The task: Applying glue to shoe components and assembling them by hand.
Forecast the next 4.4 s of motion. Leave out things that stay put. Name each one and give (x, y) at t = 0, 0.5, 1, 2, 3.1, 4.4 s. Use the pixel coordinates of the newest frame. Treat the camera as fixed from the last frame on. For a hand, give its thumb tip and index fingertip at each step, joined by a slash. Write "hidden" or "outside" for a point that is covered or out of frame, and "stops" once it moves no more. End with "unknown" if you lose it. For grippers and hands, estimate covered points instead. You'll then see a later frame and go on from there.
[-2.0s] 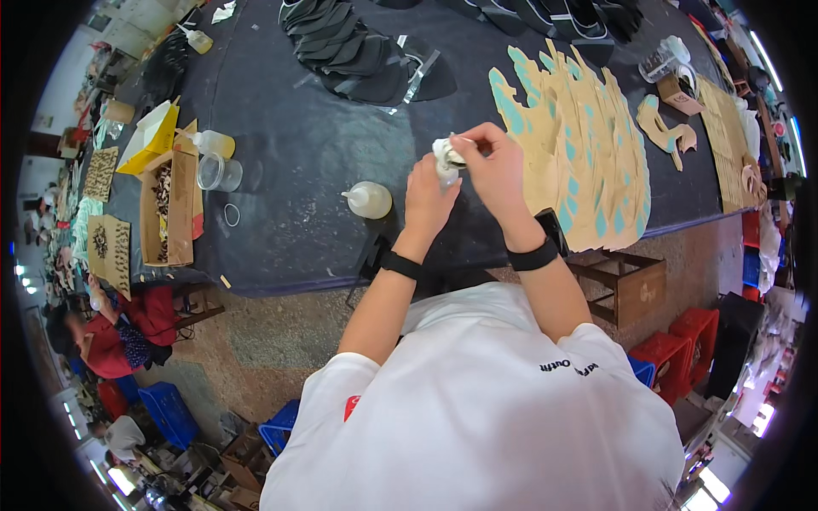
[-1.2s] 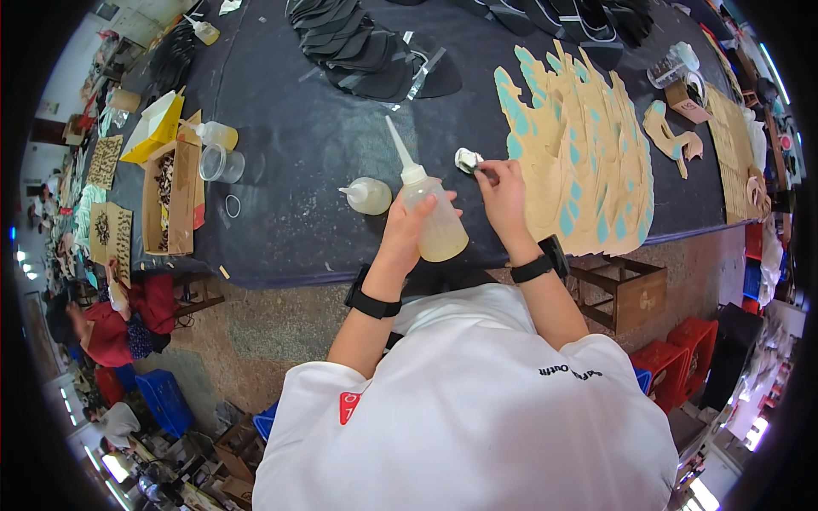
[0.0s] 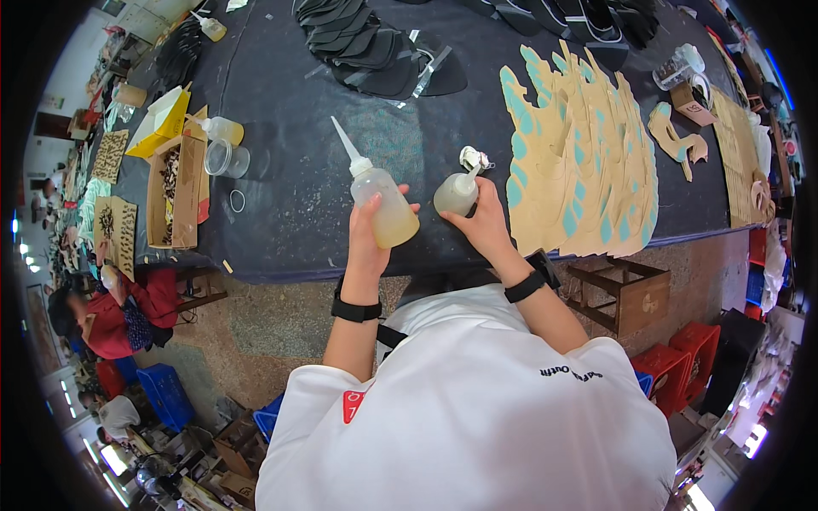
crumpled glue-stained white rag: (474, 160) (474, 160) (474, 160) (487, 173) (517, 150) (477, 176)
translucent glue squeeze bottle: (382, 204) (393, 218) (394, 220) (417, 269) (418, 265) (334, 222)
left hand: (372, 193)/(390, 184) (394, 214)/(396, 190) (401, 213)/(392, 190) (433, 288)/(429, 236) (434, 285)/(430, 236) (431, 239)/(415, 215)
right hand: (445, 215)/(470, 180) (448, 217)/(471, 183) (455, 219)/(476, 186) (513, 169)/(483, 144) (519, 172)/(522, 143) (482, 192)/(484, 167)

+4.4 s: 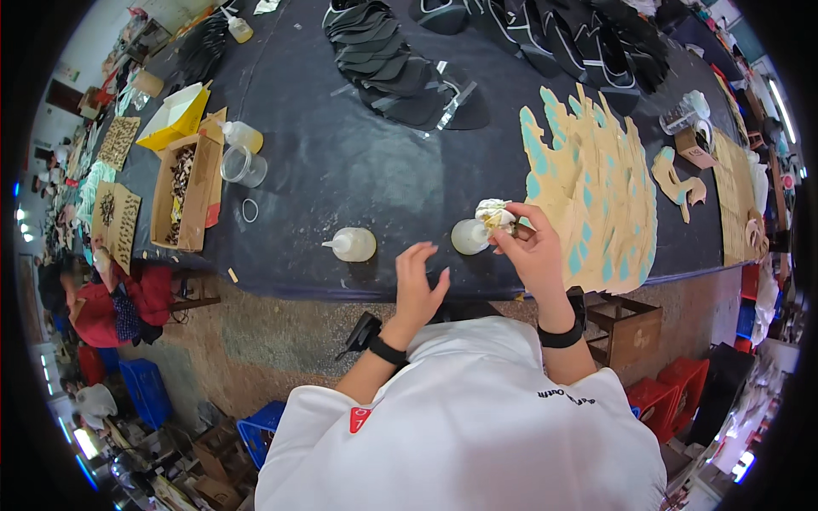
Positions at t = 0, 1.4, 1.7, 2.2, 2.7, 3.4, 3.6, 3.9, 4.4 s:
crumpled glue-stained white rag: (495, 216) (483, 226) (534, 205) (529, 231) (539, 275) (530, 304) (521, 301) (517, 338) (514, 345)
left hand: (442, 272)/(430, 248) (463, 252)/(459, 226) (474, 246)/(470, 215) (482, 240)/(472, 204) (506, 259)/(503, 262) (504, 281)/(503, 282) (501, 287)/(502, 289) (494, 306)/(490, 320) (461, 305)/(455, 331)
right hand: (500, 232)/(503, 209) (483, 237)/(494, 230) (532, 213)/(529, 208) (528, 249)/(544, 241) (569, 270)/(566, 271) (547, 305)/(548, 297) (545, 301)/(546, 298) (533, 338)/(544, 333) (550, 345)/(558, 342)

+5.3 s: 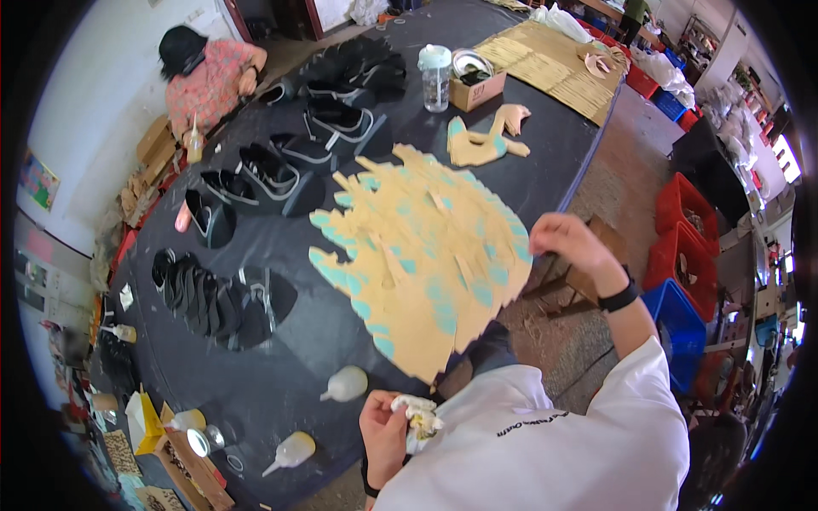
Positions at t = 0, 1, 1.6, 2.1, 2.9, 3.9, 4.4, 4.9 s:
crumpled glue-stained white rag: (419, 416) (518, 323) (506, 317) (483, 357) (403, 476) (318, 448) (310, 447) (306, 446)
small black thread snips: hidden hidden (503, 63) (534, 215) hidden (351, 463) (343, 464) (342, 461)
left hand: (405, 406)/(396, 401) (494, 322)/(509, 315) (492, 324)/(484, 321) (466, 359)/(463, 354) (399, 478)/(392, 476) (319, 461)/(316, 458) (312, 460)/(312, 455) (307, 458)/(307, 455)
right hand: (537, 240)/(534, 245) (490, 88)/(487, 84) (503, 72)/(505, 67) (533, 233)/(523, 227) (386, 469)/(380, 466) (335, 452)/(346, 466) (325, 451)/(334, 466) (328, 448)/(338, 464)

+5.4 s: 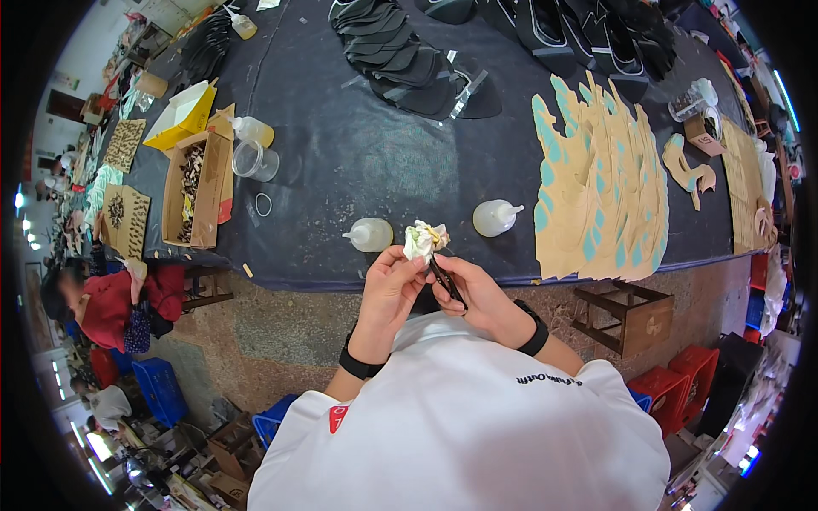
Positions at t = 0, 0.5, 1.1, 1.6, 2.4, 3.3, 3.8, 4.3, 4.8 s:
crumpled glue-stained white rag: (426, 240) (433, 245) (437, 244) (441, 247) (442, 251) (453, 242) (454, 243) (461, 244) (512, 234)
small black thread snips: (446, 281) (451, 283) (448, 282) (452, 284) (457, 289) (493, 251) (488, 252) (499, 250) (542, 249)
left hand: (419, 258)/(413, 251) (422, 263)/(419, 249) (427, 263)/(425, 231) (433, 268)/(428, 233) (434, 271)/(426, 253) (429, 259)/(432, 255) (435, 253)/(435, 253) (458, 271)/(461, 264) (380, 237)/(393, 241)
right hand: (441, 255)/(434, 279) (441, 258)/(438, 280) (447, 257)/(435, 284) (446, 258)/(440, 284) (449, 261)/(444, 285) (460, 259)/(465, 270) (459, 261)/(464, 266) (472, 258)/(476, 265) (515, 251)/(523, 255)

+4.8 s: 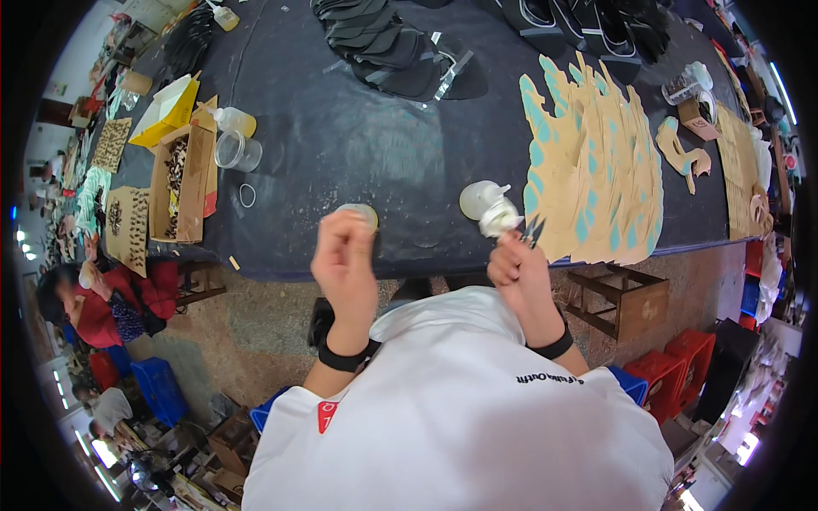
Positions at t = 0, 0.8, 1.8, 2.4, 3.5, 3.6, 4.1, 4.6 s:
crumpled glue-stained white rag: (500, 217) (452, 239) (460, 239) (440, 272) (435, 229) (432, 225) (441, 232) (442, 234)
small black thread snips: (532, 233) (491, 254) (511, 248) (461, 268) (499, 265) (489, 264) (477, 273) (466, 282)
left hand: (357, 223)/(372, 226) (441, 257)/(439, 255) (429, 244)/(429, 242) (435, 258)/(435, 257) (427, 243)/(432, 244) (422, 240)/(428, 240) (437, 248)/(442, 247) (436, 253)/(444, 251)
right hand: (504, 234)/(512, 239) (463, 256)/(472, 259) (469, 250)/(481, 260) (452, 268)/(448, 252) (476, 257)/(480, 236) (490, 250)/(475, 251) unknown

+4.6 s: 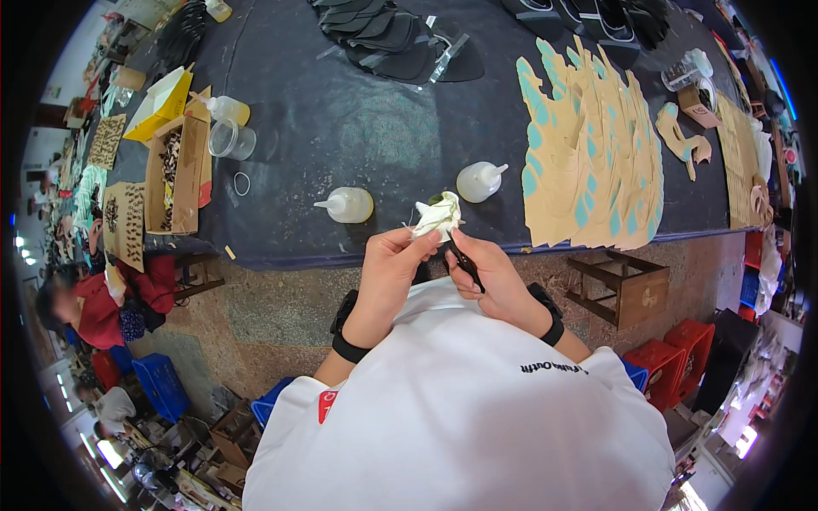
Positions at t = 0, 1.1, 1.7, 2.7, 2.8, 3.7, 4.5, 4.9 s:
crumpled glue-stained white rag: (438, 215) (440, 213) (435, 227) (452, 257) (452, 258) (483, 227) (459, 226) (462, 224)
small black thread snips: (464, 263) (469, 261) (471, 249) (479, 274) (479, 273) (529, 282) (512, 254) (487, 256)
left hand: (433, 234)/(441, 232) (434, 234)/(441, 236) (432, 242)/(418, 215) (433, 229)/(443, 235) (433, 230)/(444, 237) (387, 203)/(430, 202) (440, 215)/(449, 217) (445, 222)/(454, 223)
right hand: (460, 229)/(453, 261) (462, 228)/(462, 263) (458, 247)/(456, 226) (466, 257)/(463, 244) (466, 256)/(464, 244) (504, 256)/(498, 240) (513, 219)/(494, 239) (482, 226)/(468, 261)

